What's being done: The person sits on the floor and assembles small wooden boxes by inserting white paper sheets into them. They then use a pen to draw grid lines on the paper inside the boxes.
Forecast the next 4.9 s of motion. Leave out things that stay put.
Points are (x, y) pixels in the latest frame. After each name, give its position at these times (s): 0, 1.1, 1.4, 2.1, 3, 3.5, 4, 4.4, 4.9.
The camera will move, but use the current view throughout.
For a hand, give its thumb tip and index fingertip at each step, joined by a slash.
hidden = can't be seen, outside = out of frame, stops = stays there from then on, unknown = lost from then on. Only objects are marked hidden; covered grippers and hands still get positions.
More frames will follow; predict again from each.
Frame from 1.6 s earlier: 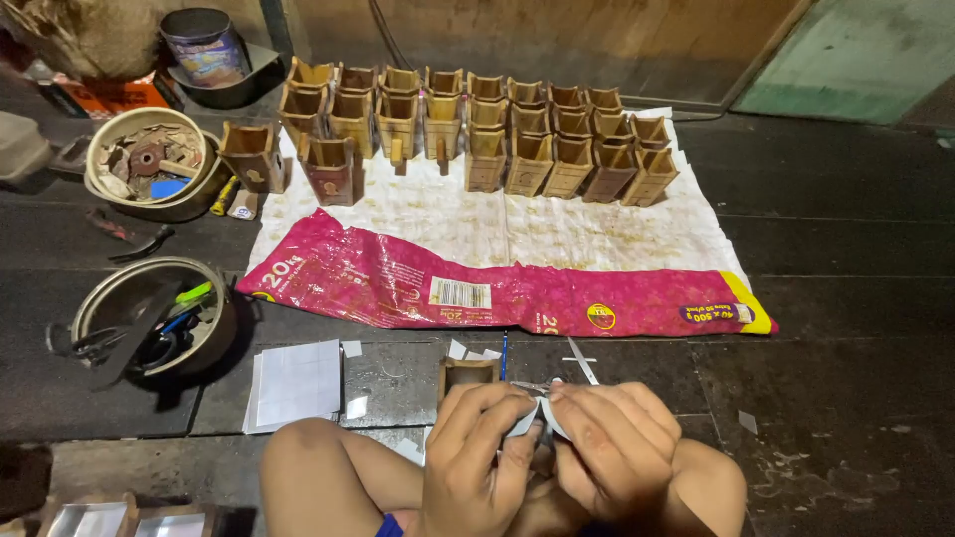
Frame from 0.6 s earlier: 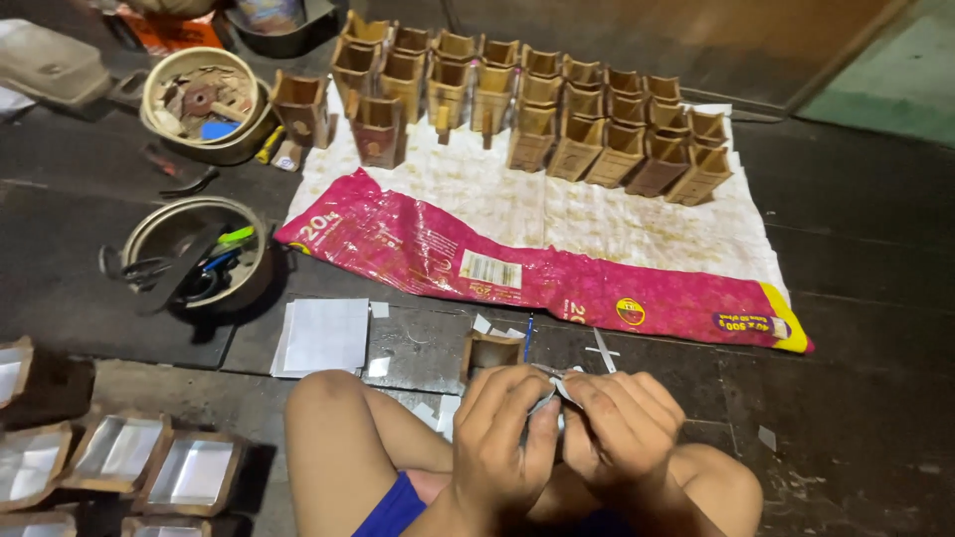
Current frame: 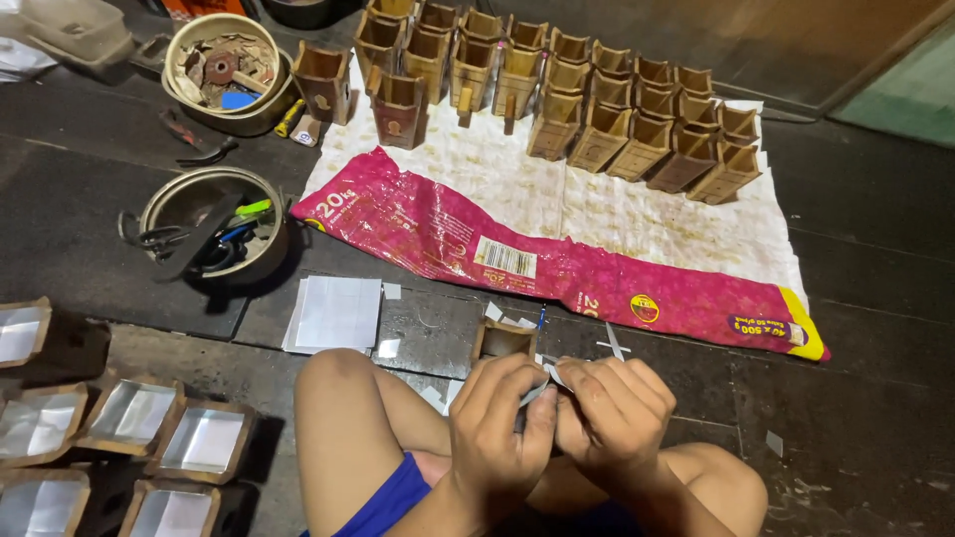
folded silver-white liner sheet: (542, 388) (557, 403) (560, 410) (538, 385) (526, 373) (558, 400) (561, 404) (560, 412) (566, 395)
left hand: (550, 395)/(546, 373) (552, 415)/(557, 387) (557, 409)/(563, 380) (529, 387)/(528, 343) (491, 372)/(489, 340) (549, 408)/(551, 386) (528, 401)/(537, 382) (542, 404)/(555, 371) (533, 384)/(533, 370)
right hand: (562, 386)/(560, 368) (570, 402)/(570, 390) (564, 390)/(565, 383) (571, 400)/(574, 401) (574, 395)/(591, 360) (569, 411)/(573, 397) (581, 436)/(571, 383) (578, 406)/(572, 380) (587, 404)/(594, 360)

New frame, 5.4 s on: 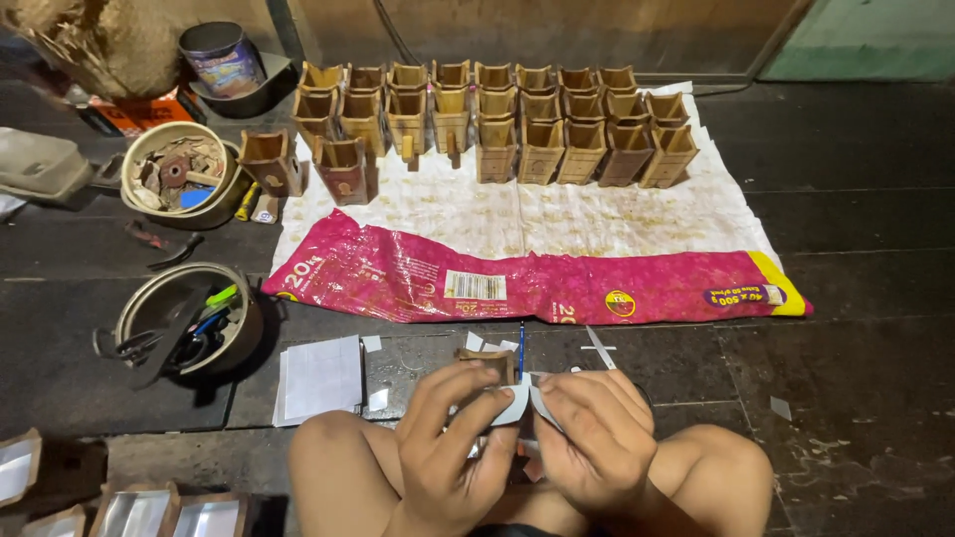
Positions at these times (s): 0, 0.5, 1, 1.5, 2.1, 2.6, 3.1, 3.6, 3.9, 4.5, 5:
folded silver-white liner sheet: (522, 406) (522, 402) (504, 389) (511, 395) (523, 445) (490, 406) (481, 383) stops
wooden box with handle: (486, 365) (486, 365) (486, 365) (486, 365) (486, 365) (486, 365) (455, 377) stops
left hand: (513, 424)/(511, 397) (515, 418)/(515, 400) (468, 371)/(467, 339) (481, 376)/(484, 347) (501, 438)/(500, 412) (453, 424)/(439, 401) (466, 420)/(452, 392) (462, 416)/(456, 402) (464, 418)/(458, 405) (465, 418)/(460, 409) (457, 373)/(458, 353)
right hand: (533, 410)/(539, 393) (528, 412)/(530, 398) (545, 405)/(551, 343) (551, 406)/(551, 360) (516, 506)/(521, 407) (497, 452)/(496, 369) (491, 418)/(478, 355) (490, 420)/(486, 355) (487, 416)/(481, 358) (489, 406)/(477, 359) (491, 414)/(478, 362)

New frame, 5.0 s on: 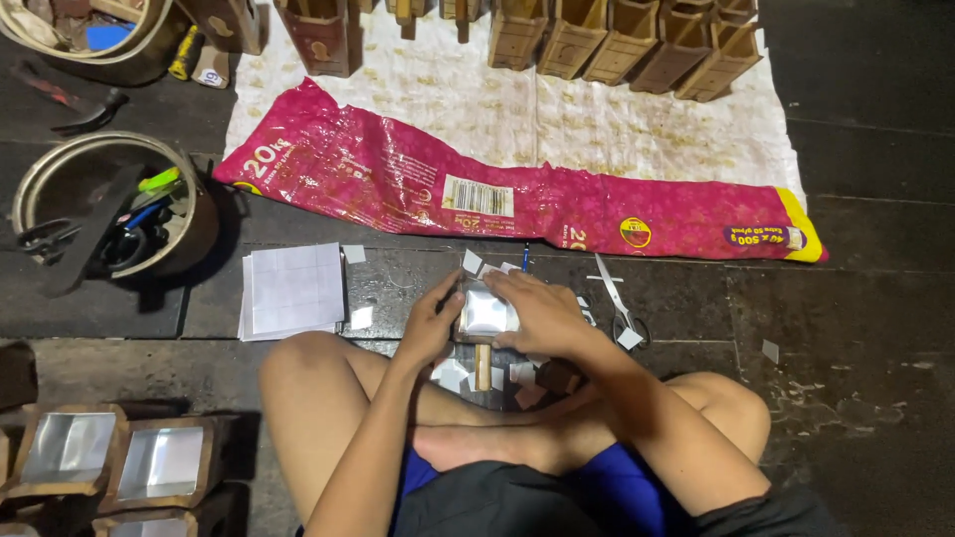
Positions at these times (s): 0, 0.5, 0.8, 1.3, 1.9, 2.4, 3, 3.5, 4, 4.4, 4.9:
left hand: (461, 294)/(462, 271) (466, 295)/(465, 271) (465, 298)/(463, 272) (464, 303)/(465, 282) (471, 323)/(460, 286) (472, 343)/(462, 288) (476, 343)/(461, 289) (474, 333)/(460, 286) (469, 318)/(455, 276) stops
right hand: (498, 343)/(486, 285) (499, 345)/(489, 293) (498, 343)/(486, 290) (497, 351)/(476, 293) (501, 348)/(477, 286) (495, 347)/(480, 293) (491, 346)/(477, 293) (494, 343)/(479, 296) (515, 302)/(524, 265) (506, 308)/(519, 285) (511, 304)/(517, 284)

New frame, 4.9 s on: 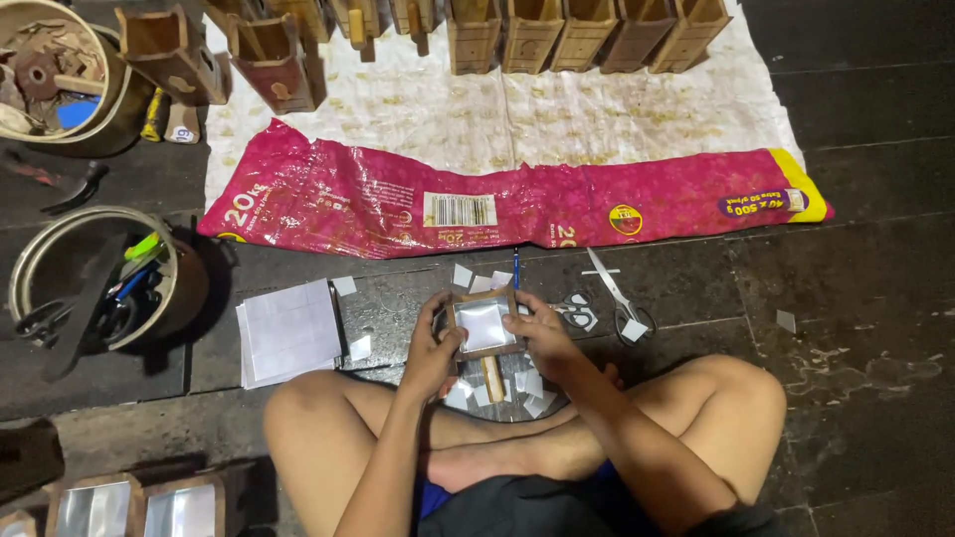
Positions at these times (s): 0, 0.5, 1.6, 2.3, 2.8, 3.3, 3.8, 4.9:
folded silver-white liner sheet: (483, 324) (483, 328) (486, 326) (486, 326) (487, 324) (486, 333) (487, 345) (558, 388)
wooden box with handle: (483, 325) (483, 329) (486, 328) (486, 327) (487, 328) (485, 335) (487, 347) (549, 344)
left hand: (461, 330)/(447, 293) (463, 336)/(451, 297) (465, 336)/(451, 303) (469, 334)/(455, 299) (472, 321)/(476, 290) (477, 310)/(480, 301) (472, 330)/(464, 302) (517, 427)/(480, 355)
right hand: (504, 315)/(510, 292) (493, 291)/(504, 292) (489, 349)/(499, 295) (507, 335)/(507, 295) (487, 326)/(495, 296) (495, 323)/(496, 304) (503, 358)/(502, 305) (634, 378)/(608, 314)

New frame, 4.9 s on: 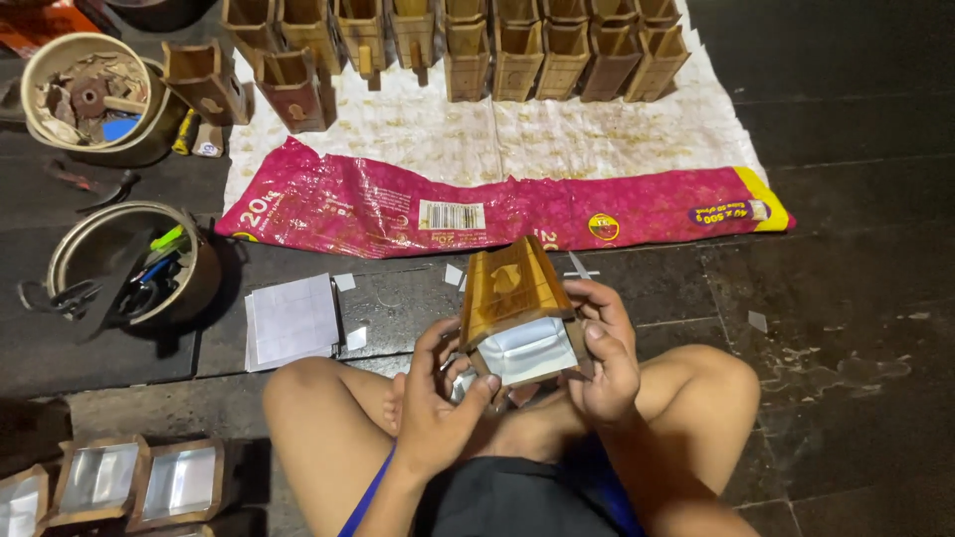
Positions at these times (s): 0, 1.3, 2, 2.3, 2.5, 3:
folded silver-white liner sheet: (525, 349) (518, 408) (458, 376) (460, 344) (460, 338) (465, 349)
wooden box with handle: (518, 310) (520, 406) (459, 378) (461, 346) (460, 340) (445, 319)
left hand: (490, 385)/(457, 321) (468, 444)/(430, 399) (410, 414)/(390, 382) (416, 372)/(400, 341) (415, 361)/(401, 334) (443, 387)/(400, 343)
right hand: (591, 337)/(568, 283) (554, 471)/(564, 343) (535, 372)/(501, 321) (509, 342)/(503, 296) (504, 332)/(501, 287) (465, 321)/(470, 267)

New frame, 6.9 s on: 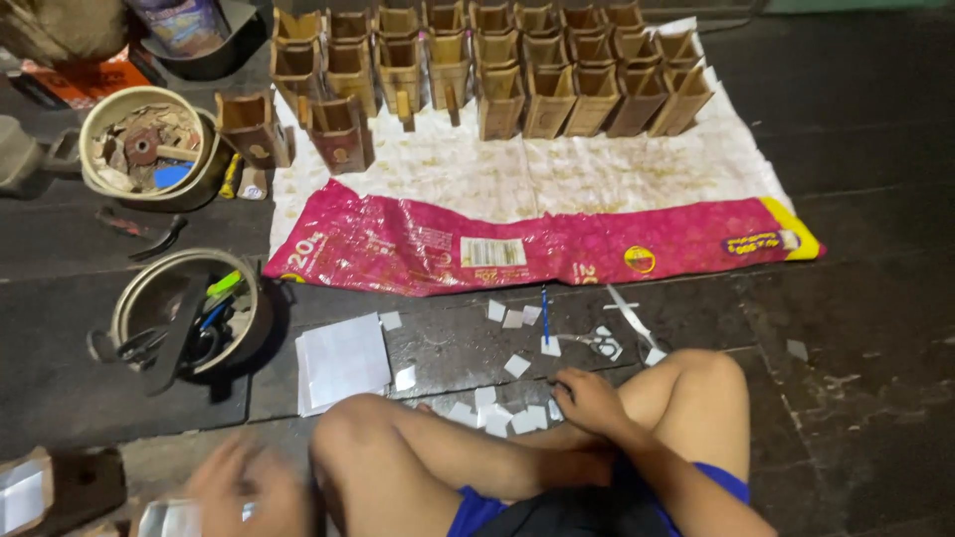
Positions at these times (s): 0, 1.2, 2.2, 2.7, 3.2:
wooden box with handle: (500, 104) (500, 104) (485, 123) (509, 243) (529, 343)
left hand: (317, 430)/(295, 404) (511, 362)/(462, 315) unknown
right hand: (559, 393)/(555, 383) (506, 173)/(500, 159) (493, 125)/(511, 135) unknown

